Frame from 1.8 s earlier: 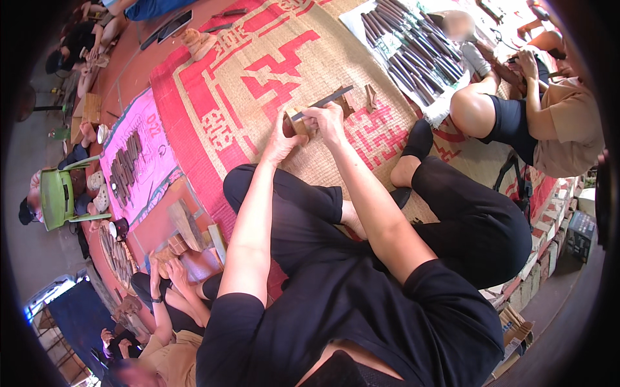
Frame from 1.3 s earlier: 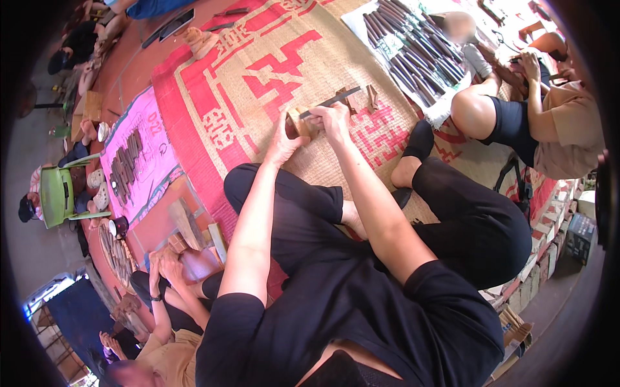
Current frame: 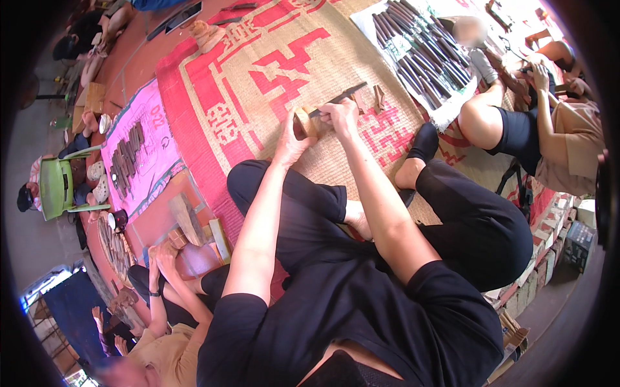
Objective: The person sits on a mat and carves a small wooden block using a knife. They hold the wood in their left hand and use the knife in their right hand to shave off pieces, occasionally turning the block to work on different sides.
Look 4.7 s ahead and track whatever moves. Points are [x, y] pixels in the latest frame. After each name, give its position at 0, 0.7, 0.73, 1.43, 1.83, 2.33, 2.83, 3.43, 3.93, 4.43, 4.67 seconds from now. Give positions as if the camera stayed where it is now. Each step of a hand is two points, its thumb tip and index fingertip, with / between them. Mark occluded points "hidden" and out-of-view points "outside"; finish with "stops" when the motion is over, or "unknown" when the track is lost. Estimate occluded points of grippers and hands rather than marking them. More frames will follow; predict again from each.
flat steel carving knife: [337, 100] [338, 97] [336, 96] [330, 95] [325, 94] [339, 92] [328, 91] [339, 96] [341, 104] stops
left hand: [317, 140]/[297, 108] [317, 140]/[296, 109] [317, 141]/[296, 109] [318, 141]/[296, 109] [317, 141]/[296, 109] [317, 141]/[296, 108] [317, 141]/[297, 109] [309, 123]/[289, 105] [315, 135]/[288, 95] [318, 137]/[292, 100] [316, 137]/[291, 100]

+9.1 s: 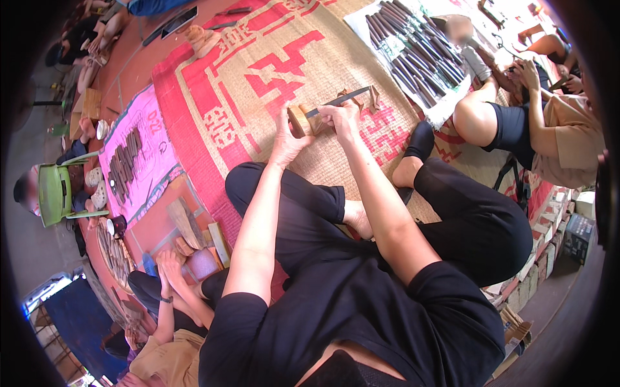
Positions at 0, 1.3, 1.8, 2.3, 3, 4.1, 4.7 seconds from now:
left hand: [314, 140]/[287, 103] [314, 140]/[287, 105] [315, 142]/[288, 106] [316, 143]/[291, 107] [317, 145]/[289, 107] [316, 141]/[286, 110] [316, 141]/[297, 116]

